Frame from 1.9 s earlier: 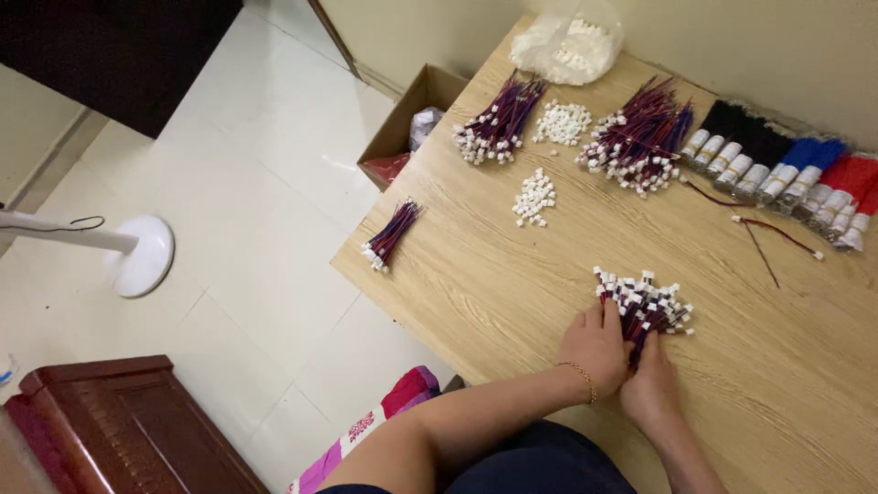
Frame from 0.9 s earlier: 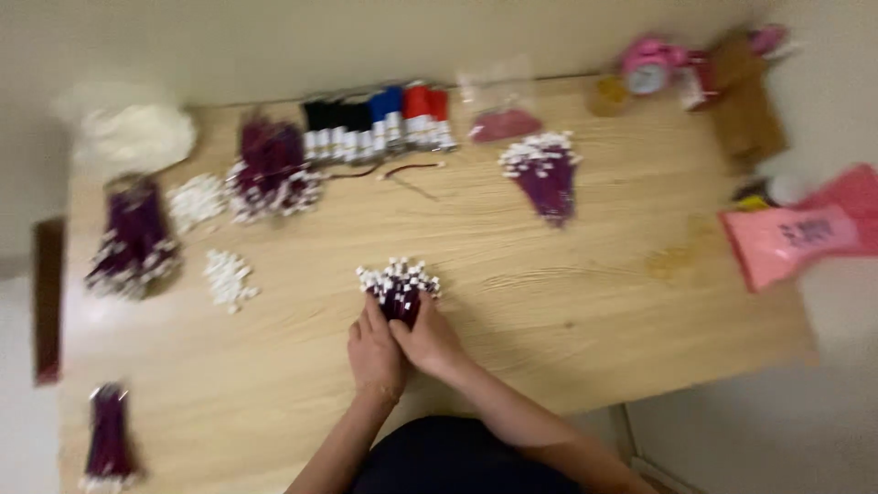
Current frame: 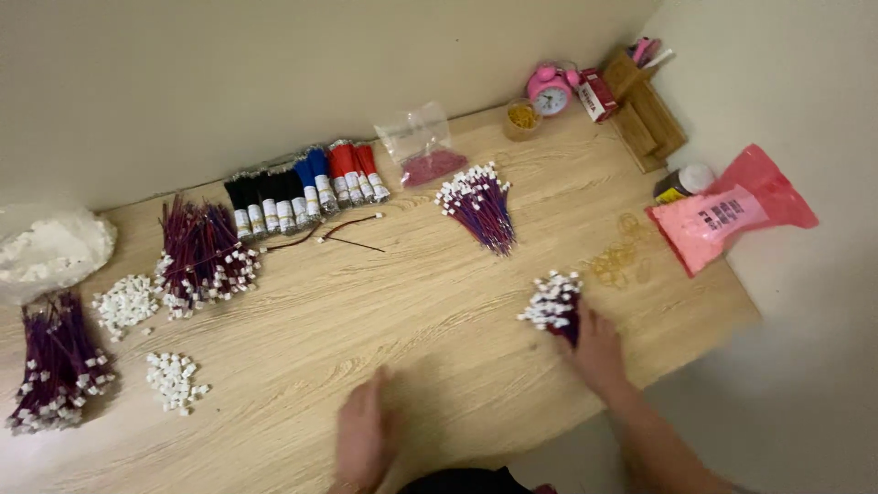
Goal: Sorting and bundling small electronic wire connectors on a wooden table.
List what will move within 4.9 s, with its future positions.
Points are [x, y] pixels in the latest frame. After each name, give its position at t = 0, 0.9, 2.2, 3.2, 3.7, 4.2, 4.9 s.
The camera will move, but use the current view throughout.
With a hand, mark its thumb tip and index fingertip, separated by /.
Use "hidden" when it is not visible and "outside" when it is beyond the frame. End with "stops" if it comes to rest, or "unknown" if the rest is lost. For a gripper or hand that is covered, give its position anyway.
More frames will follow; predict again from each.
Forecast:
purple-red wire bundle with white connectors: [557, 307] [581, 306] stops
purple-red wire bundle with white connectors: [477, 206] [457, 221] [358, 391] stops
black wire bundle: [237, 209] [237, 209] [237, 209] [220, 202] [336, 328] [337, 398] [353, 405]
white paper wrapper: [243, 222] [243, 222] [243, 222] [314, 283] [357, 321] [337, 381] [354, 393]
left hand: [399, 411]/[383, 369] [374, 436]/[337, 398] [300, 424]/[269, 404] [280, 422]/[266, 407] [287, 415]/[254, 396] [339, 407]/[341, 373] [359, 415]/[362, 377]
right hand: [557, 337]/[581, 298] [462, 243]/[478, 215] [404, 306]/[403, 282] [223, 222]/[234, 227] [348, 334]/[350, 318] [380, 367]/[382, 346] [372, 394]/[379, 396]

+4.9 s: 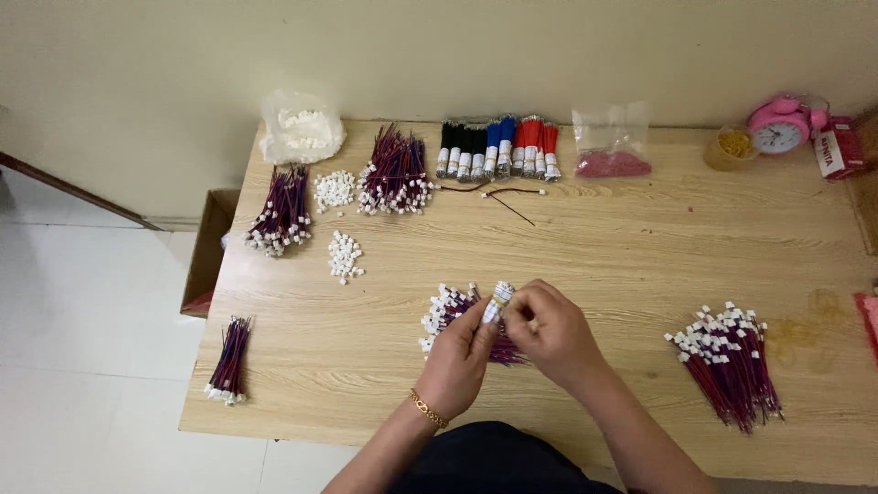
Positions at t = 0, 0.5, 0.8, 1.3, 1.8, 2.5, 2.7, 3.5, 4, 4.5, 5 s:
black wire bundle: [491, 314] [488, 312] [489, 318] [469, 295] [481, 308] [493, 330] [467, 305] [509, 314] [510, 325] [560, 353] [550, 349]
white paper wrapper: [497, 305] [496, 301] [493, 313] [474, 285] [485, 300] [497, 328] [468, 297] [516, 293] [523, 310] [586, 334] hidden
left hand: [495, 322]/[505, 297] [486, 324]/[483, 292] [483, 332]/[492, 303] [471, 300]/[481, 286] [479, 321]/[489, 293] [486, 342]/[497, 316] [463, 317]/[471, 296] [510, 315]/[502, 273] [503, 336]/[522, 346] [544, 369]/[544, 363] [540, 366]/[531, 361]
right hand: [509, 314]/[513, 319] [504, 322]/[508, 321] [530, 287]/[524, 295] [501, 296]/[495, 300] [513, 302]/[507, 296] [562, 278]/[555, 274] [613, 278]/[613, 277] [521, 286]/[514, 288] [529, 320]/[518, 273] [609, 314]/[608, 314] [701, 484]/[727, 454]

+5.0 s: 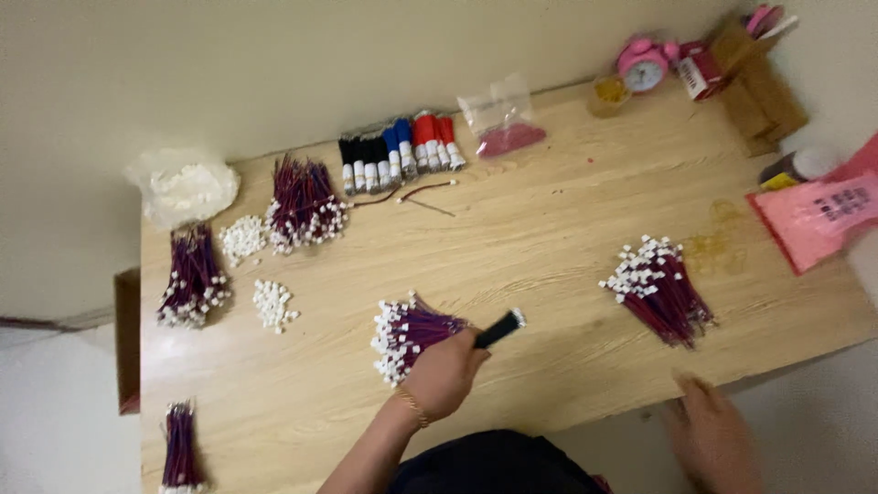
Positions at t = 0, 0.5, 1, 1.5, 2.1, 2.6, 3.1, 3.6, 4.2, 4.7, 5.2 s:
purple-red wire bundle with white connectors: [412, 336] [412, 336] [422, 331] [415, 284] [410, 260] stops
black wire bundle: [491, 335] [473, 399] [538, 265] stops
single dark wire: [431, 207] [431, 207] [431, 207] [431, 207] [431, 207] [445, 247] [460, 292] [478, 344] [569, 136] [428, 280] [423, 293]
left hand: [488, 353]/[480, 350] [490, 403]/[462, 404] [444, 314]/[430, 281] [427, 312]/[436, 290] [421, 324]/[415, 299] [421, 362]/[401, 331] [379, 231]/[390, 213] [391, 235]/[397, 231] [377, 217]/[377, 214] [407, 286]/[409, 275] [395, 290]/[404, 284]
right hand: [664, 409]/[678, 374] [493, 409]/[486, 398] [549, 282]/[557, 262] [537, 280]/[551, 249] [461, 224]/[465, 221] [404, 201]/[410, 203] [489, 332]/[491, 331] [478, 346]/[477, 343] [465, 258]/[461, 253] [421, 279]/[418, 273] [417, 295]/[416, 292]

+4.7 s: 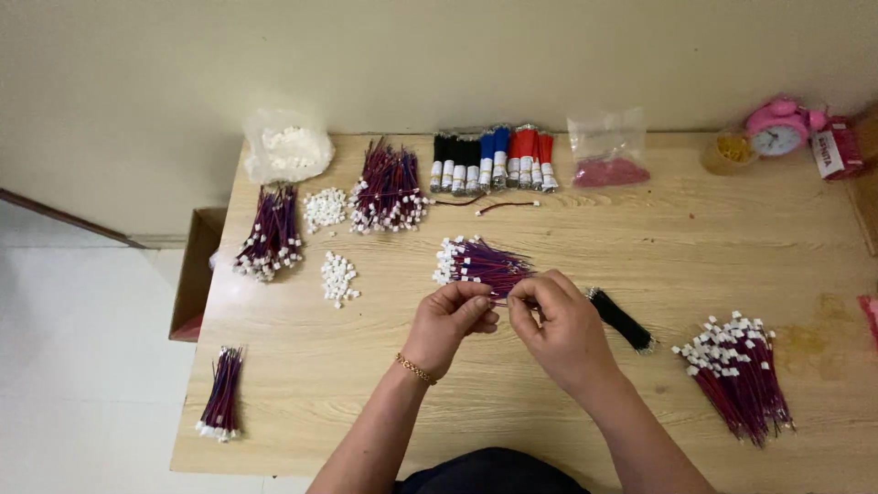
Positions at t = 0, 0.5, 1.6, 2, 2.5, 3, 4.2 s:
single dark wire: [519, 303] [510, 317] [518, 324] hidden hidden hidden hidden
wire lead with white connector: [494, 301] [491, 309] [497, 318] [490, 338] [490, 369] stops
left hand: [485, 300]/[489, 289] [477, 302]/[486, 297] [484, 312]/[491, 308] [484, 338]/[488, 334] [464, 312]/[468, 306] [484, 292]/[485, 289] [514, 316]/[507, 297]
right hand: [513, 301]/[513, 294] [505, 316]/[506, 313] [503, 324]/[507, 325] [490, 347]/[499, 344] [604, 258]/[600, 251] [609, 317]/[618, 306] [555, 318]/[551, 313]

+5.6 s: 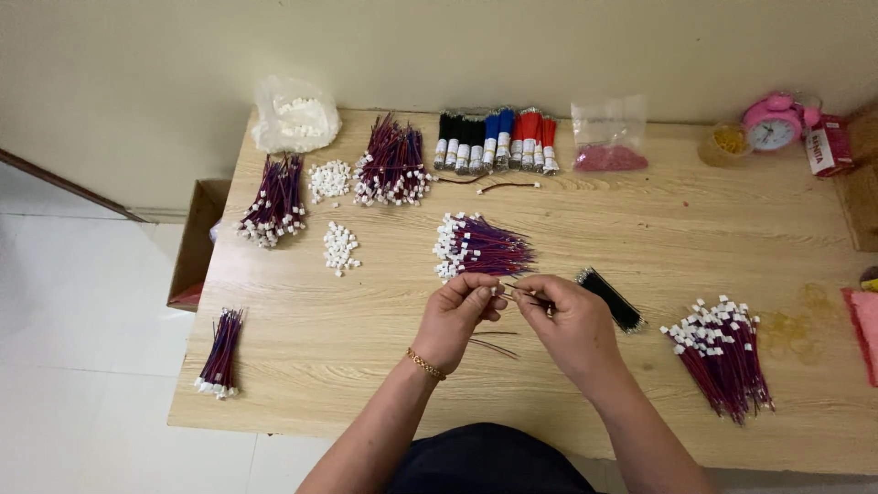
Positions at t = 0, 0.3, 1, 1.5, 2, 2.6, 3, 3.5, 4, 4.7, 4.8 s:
wire lead with white connector: [501, 292] [500, 289] [499, 283] [513, 305] [518, 307] [489, 311] [472, 333] [472, 334] [473, 337] [478, 324] [477, 322]
small bunch of black wires: [538, 301] [532, 294] [535, 280] [555, 288] [559, 291] [513, 312] [522, 315] [507, 327] [492, 340] [497, 321] [497, 320]
left hand: [486, 290]/[495, 283] [485, 287]/[493, 279] [473, 280]/[479, 270] [480, 289]/[487, 282] [485, 288]/[492, 281] [472, 301]/[478, 292] [452, 341]/[450, 329] [447, 333]/[447, 328] [456, 338]/[455, 332] [466, 327]/[465, 318] [468, 325]/[467, 315]
right hand: [523, 300]/[515, 288] [510, 291]/[510, 288] [524, 283]/[523, 287] [534, 274]/[535, 284] [542, 273]/[541, 281] [496, 319]/[496, 316] [509, 325]/[518, 305] [496, 333]/[497, 329] [483, 347]/[494, 346] [483, 328]/[488, 324] [485, 331]/[490, 327]

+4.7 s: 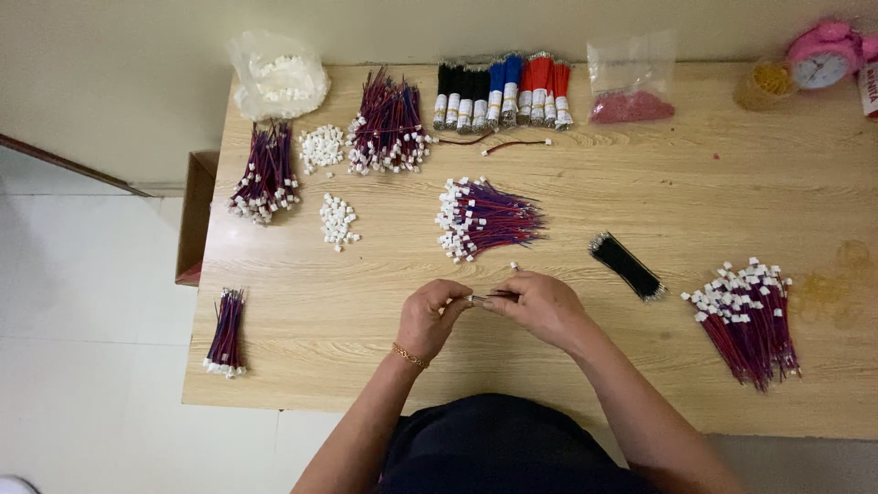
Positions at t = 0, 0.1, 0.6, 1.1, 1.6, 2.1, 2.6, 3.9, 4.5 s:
black wire bundle: [627, 266] [627, 266] [627, 266] [627, 266] [627, 266] [627, 266] [627, 266] [611, 255] [617, 258]
wire lead with white connector: [483, 299] [482, 297] [483, 298] [486, 333] stops
wire lead with white connector: [517, 269] [517, 269] [517, 269] [526, 281] [518, 281] [518, 285] [517, 299] [516, 307] [505, 303]
small bunch of black wires: [503, 295] [503, 294] [500, 299] [550, 277] [533, 284] [577, 283] [627, 280] hidden hidden
left hand: [471, 301]/[470, 292] [472, 299]/[472, 289] [471, 301]/[470, 291] [458, 324]/[456, 312] [485, 300]/[481, 273] [486, 266]/[487, 258] [475, 281]/[477, 273] [473, 288]/[474, 282] [465, 288]/[467, 282]
right hand: [489, 304]/[494, 298] [490, 308]/[496, 302] [487, 309]/[495, 303] [535, 289]/[548, 281] [521, 290]/[530, 289] [748, 249]/[727, 268] [642, 256]/[631, 253] [609, 260]/[607, 258] [607, 270]/[627, 252]

